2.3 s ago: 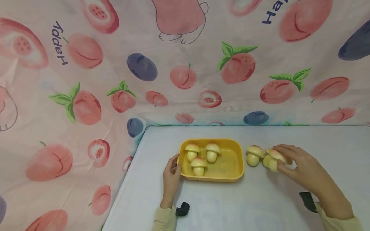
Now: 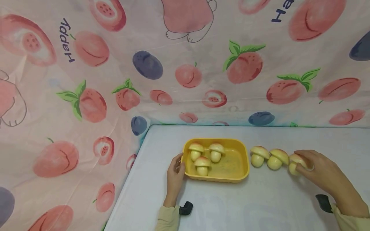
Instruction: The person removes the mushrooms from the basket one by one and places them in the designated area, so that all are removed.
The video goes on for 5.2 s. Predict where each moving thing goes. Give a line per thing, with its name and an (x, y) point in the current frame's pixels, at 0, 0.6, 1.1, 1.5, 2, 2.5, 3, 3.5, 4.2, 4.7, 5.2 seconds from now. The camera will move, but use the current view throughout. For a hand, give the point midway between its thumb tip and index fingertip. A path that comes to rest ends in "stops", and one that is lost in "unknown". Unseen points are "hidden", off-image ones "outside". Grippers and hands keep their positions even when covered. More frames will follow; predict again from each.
right hand: (295, 160) (293, 160) (291, 157) (292, 154) (293, 153) (292, 154) (285, 153) (276, 154) (258, 155) (249, 157) (239, 157)

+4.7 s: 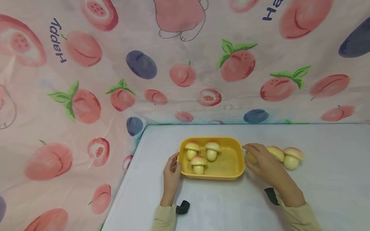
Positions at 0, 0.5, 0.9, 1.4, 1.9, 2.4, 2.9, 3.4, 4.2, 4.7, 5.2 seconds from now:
right hand: (244, 154) (234, 154) (227, 156) (218, 158) (211, 159) (208, 160) (205, 159) (201, 160) (200, 161) (202, 160) (205, 160)

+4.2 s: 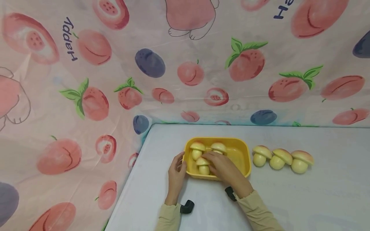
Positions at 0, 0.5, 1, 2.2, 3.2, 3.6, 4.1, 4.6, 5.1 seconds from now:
yellow toy mushroom with pink cap: (204, 165) (205, 165) (207, 165) (219, 164) (231, 164) (236, 163) (241, 164) (244, 164) (246, 165)
right hand: (206, 161) (208, 160) (211, 159) (222, 158) (235, 158) (240, 157) (244, 158) (247, 158) (251, 159)

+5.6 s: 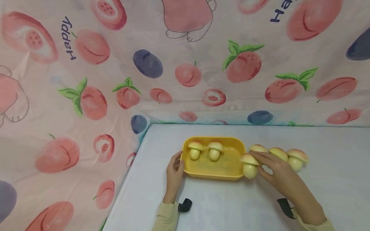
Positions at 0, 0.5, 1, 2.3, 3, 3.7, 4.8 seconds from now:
yellow toy mushroom with pink cap: (250, 166) (256, 168) (259, 171) (259, 176) (259, 176) (273, 175) (273, 175)
right hand: (254, 160) (260, 163) (263, 166) (261, 171) (262, 170) (257, 168) (242, 157)

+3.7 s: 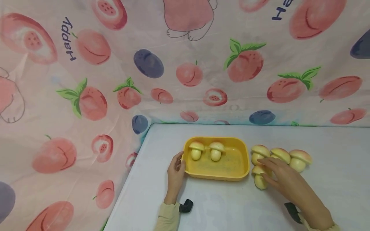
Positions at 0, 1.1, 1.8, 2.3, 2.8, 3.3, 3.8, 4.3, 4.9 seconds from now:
right hand: (259, 168) (244, 157) (234, 153) (229, 151) (224, 150) (222, 149) (221, 148) (221, 147) (219, 145)

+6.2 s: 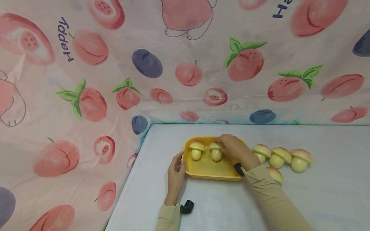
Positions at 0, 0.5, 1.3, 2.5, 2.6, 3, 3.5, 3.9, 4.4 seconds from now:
yellow toy mushroom with pink cap: (216, 151) (217, 152) (221, 150) (233, 151) (234, 152) (245, 153) (257, 155) (266, 157) (276, 160)
right hand: (217, 146) (218, 146) (223, 144) (236, 146) (238, 146) (248, 148) (260, 150) (270, 152) (279, 156)

